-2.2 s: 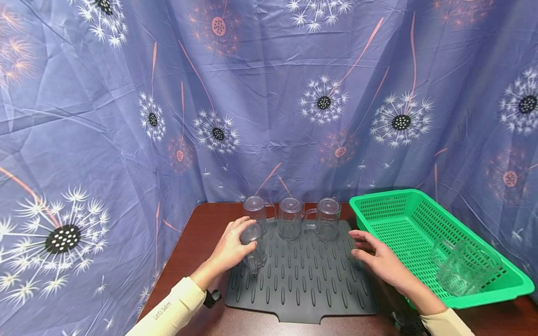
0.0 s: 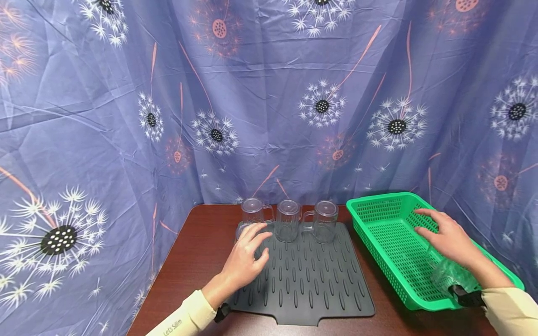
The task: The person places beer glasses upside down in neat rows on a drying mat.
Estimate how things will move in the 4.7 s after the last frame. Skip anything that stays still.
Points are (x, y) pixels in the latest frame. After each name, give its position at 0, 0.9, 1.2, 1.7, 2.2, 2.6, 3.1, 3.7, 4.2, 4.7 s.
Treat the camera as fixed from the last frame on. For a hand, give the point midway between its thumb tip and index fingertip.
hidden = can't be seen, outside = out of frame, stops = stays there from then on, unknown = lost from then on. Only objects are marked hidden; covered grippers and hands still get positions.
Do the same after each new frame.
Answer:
clear beer glass with handle: (456, 273) (456, 273) (456, 273) (456, 273) (458, 271) (458, 271) (458, 272) (454, 271) (444, 268) (434, 260)
left hand: (275, 243) (301, 269) (303, 274) (303, 278) (304, 285) (304, 289) (305, 293) stops
right hand: (421, 218) (439, 225) (441, 230) (443, 237) (445, 243) (446, 249) (450, 253) (447, 252) (441, 248) (434, 240)

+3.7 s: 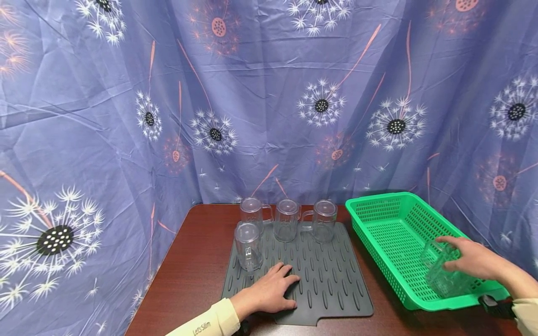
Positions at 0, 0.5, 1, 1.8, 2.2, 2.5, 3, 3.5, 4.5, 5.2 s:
clear beer glass with handle: (453, 272) (443, 268) (433, 261) (416, 244) (409, 239) (403, 235) (388, 232) (369, 238) (342, 249) (330, 257)
right hand: (445, 253) (440, 248) (432, 241) (426, 224) (424, 221) (419, 218) (406, 217) (387, 224) (359, 234) (346, 242)

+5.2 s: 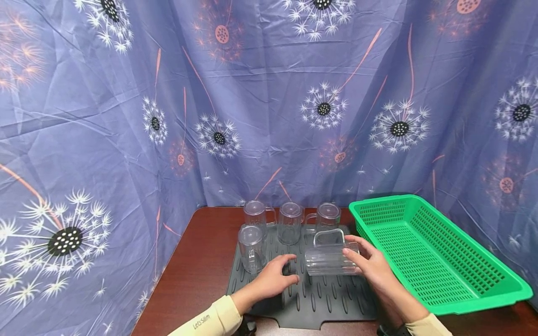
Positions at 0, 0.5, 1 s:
clear beer glass with handle: (333, 259) (325, 264) (322, 262)
left hand: (303, 268) (310, 256) (309, 253)
right hand: (349, 245) (342, 249) (339, 249)

